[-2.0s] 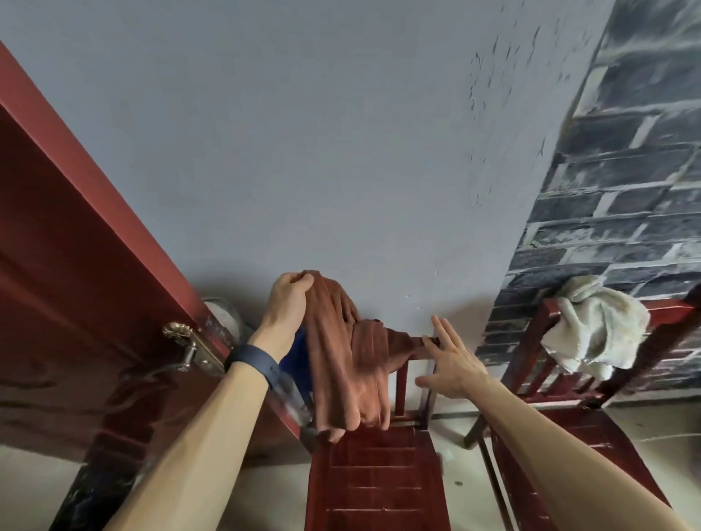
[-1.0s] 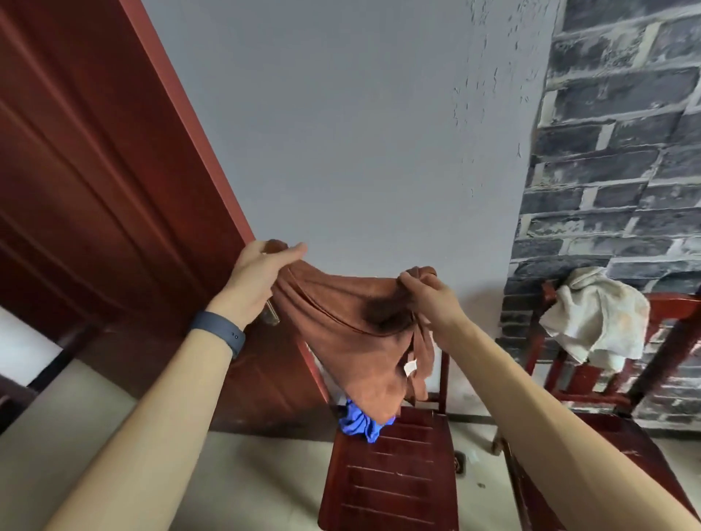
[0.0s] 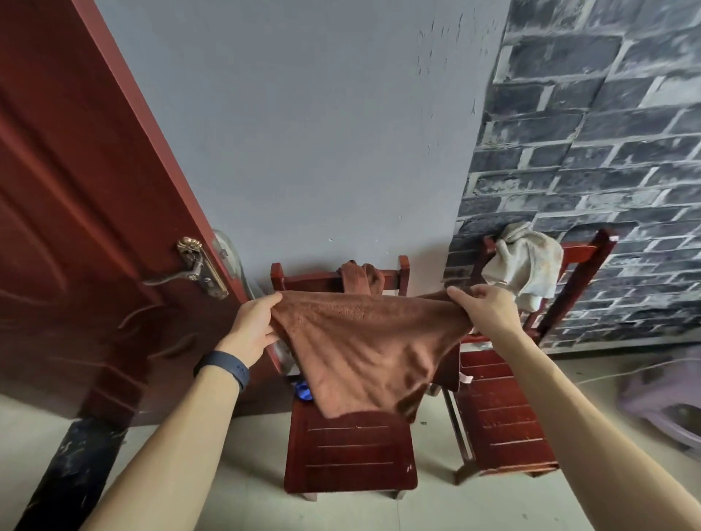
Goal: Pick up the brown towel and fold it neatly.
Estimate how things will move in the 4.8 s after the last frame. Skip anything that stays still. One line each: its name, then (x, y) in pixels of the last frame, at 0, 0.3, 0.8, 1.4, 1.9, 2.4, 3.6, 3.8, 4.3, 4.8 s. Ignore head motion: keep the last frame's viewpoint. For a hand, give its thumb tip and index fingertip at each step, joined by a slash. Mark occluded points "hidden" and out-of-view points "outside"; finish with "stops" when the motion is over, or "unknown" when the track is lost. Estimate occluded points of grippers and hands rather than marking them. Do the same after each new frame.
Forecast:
brown towel: (367, 348) (395, 347) (522, 355) (554, 347) (551, 344) (560, 418) (506, 391) stops
left hand: (281, 294)/(287, 298) (330, 307)/(331, 315) (412, 293)/(418, 323) (463, 295)/(451, 302) (475, 309)/(467, 295) (471, 386)/(463, 382) (471, 431)/(464, 434) (473, 429)/(465, 431) (459, 437)/(456, 439) (463, 440)/(461, 443)
right hand: (448, 288)/(453, 299) (493, 337)/(486, 316) (620, 321)/(621, 317) (658, 319)/(644, 305) (658, 332)/(648, 316) (669, 435)/(658, 421) (562, 444)/(572, 459) (564, 447)/(570, 453) (573, 457)/(573, 461) (565, 460)/(567, 461)

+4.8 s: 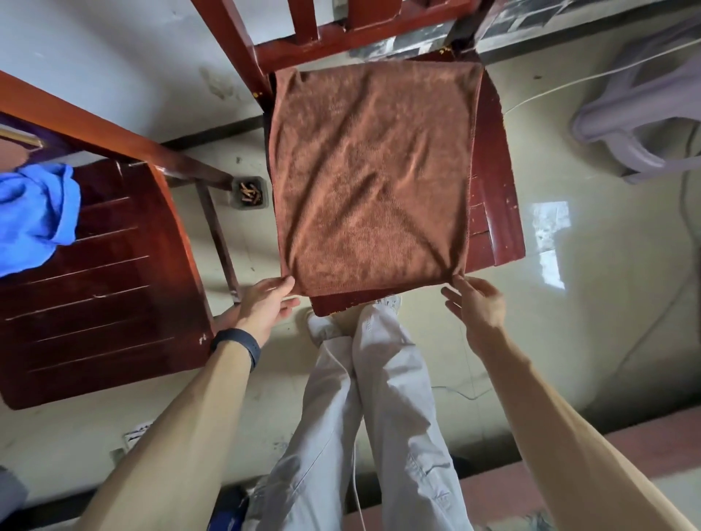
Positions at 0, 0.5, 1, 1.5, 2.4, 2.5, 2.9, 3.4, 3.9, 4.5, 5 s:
brown towel: (375, 177) (376, 178) (440, 319) (552, 461) (530, 381) (579, 347) outside (408, 238) (407, 233) (394, 224) (391, 224)
left hand: (292, 277)/(291, 281) (272, 270)/(268, 276) (190, 283)/(224, 263) unknown
right hand: (455, 278)/(456, 283) (496, 274)/(505, 274) outside/(671, 291) outside outside outside outside (554, 305)/(543, 300) (522, 206)/(519, 209) (497, 167)/(499, 173) (435, 206)/(449, 170)

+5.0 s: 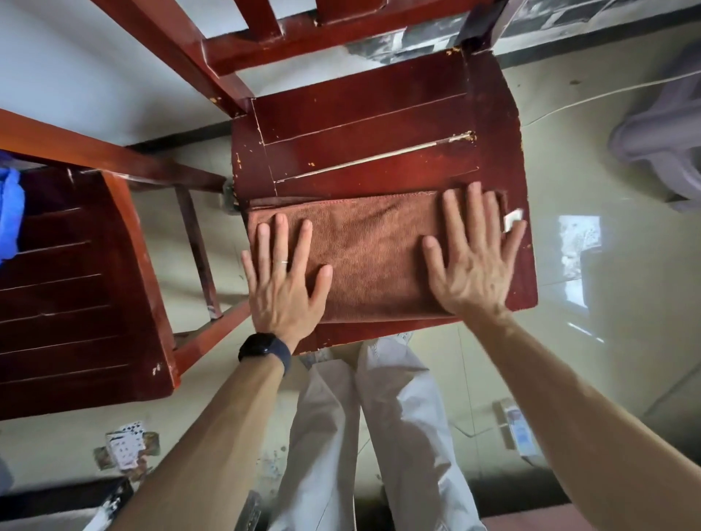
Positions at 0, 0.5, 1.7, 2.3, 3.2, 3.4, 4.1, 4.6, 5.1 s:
brown towel: (375, 257) (379, 228) (371, 288) (368, 258) (366, 233) (378, 229) (379, 228) (370, 228) (365, 234)
left hand: (324, 270)/(302, 227) (355, 166)/(357, 118) (329, 389)/(302, 389) (310, 235)/(304, 254) (307, 175)/(294, 183) (384, 225)/(382, 182) (376, 236)/(375, 186) (358, 243)/(344, 189) (313, 226)/(293, 220)
right hand: (430, 239)/(450, 197) (434, 287)/(481, 250) (436, 398)/(445, 390) (438, 236)/(441, 238) (432, 193)/(442, 214) (418, 271)/(430, 261) (434, 269)/(433, 252) (389, 235)/(427, 191) (414, 232)/(433, 225)

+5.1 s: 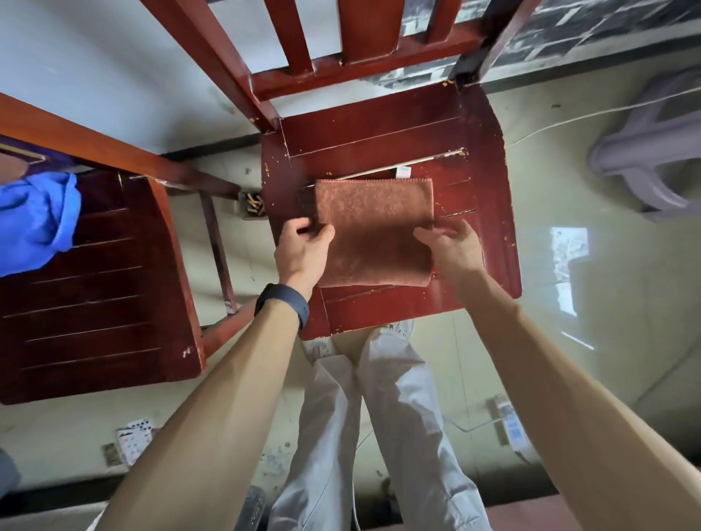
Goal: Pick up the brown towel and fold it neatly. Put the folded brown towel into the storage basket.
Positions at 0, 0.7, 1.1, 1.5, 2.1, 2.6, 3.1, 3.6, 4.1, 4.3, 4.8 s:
brown towel: (375, 232) (379, 251) (506, 347) hidden hidden hidden outside outside outside outside outside
left hand: (331, 225)/(313, 221) (327, 242)/(327, 214) (355, 309)/(367, 240) unknown
right hand: (417, 230)/(432, 226) (435, 253)/(434, 223) (691, 368)/outside unknown

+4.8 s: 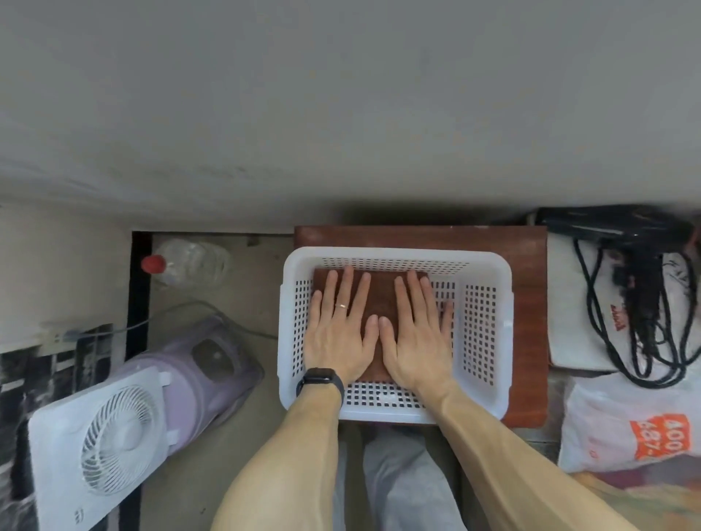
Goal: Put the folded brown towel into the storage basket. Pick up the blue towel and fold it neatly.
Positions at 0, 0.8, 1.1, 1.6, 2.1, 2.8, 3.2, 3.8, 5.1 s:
brown towel: (378, 315) (373, 333) (373, 333) hidden hidden hidden hidden hidden hidden
left hand: (369, 315)/(359, 276) (343, 373)/(353, 315) outside/(134, 489) outside unknown
right hand: (387, 317)/(404, 280) (404, 356)/(403, 310) (279, 504)/(256, 461) unknown

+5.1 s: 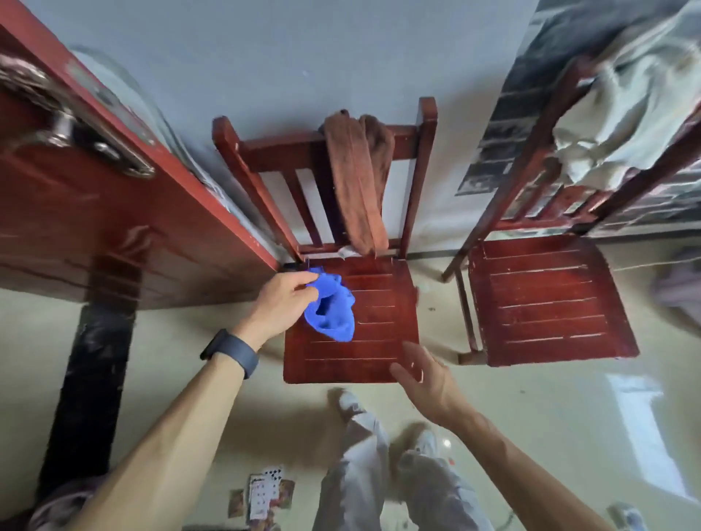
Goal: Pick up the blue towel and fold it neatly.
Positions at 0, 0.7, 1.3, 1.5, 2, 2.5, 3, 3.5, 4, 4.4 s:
blue towel: (330, 307) (306, 336) (303, 241) (360, 254) (403, 326) (364, 270) (339, 281) (336, 286) (321, 331) (324, 398)
left hand: (313, 292)/(321, 291) (42, 230)/(95, 244) outside (209, 89)/(109, 60) (318, 283)/(326, 289) (168, 198)/(179, 247) (175, 244)/(184, 223) (175, 279)/(183, 219) (195, 319)/(200, 318) (218, 403)/(213, 404)
right hand: (394, 367)/(404, 347) (349, 346)/(391, 333) (358, 324)/(360, 331) (372, 192)/(329, 182) (456, 229)/(424, 251) (500, 263)/(486, 263) (528, 186)/(515, 184) (512, 227)/(512, 193) (479, 299)/(461, 276) (460, 420)/(447, 403)

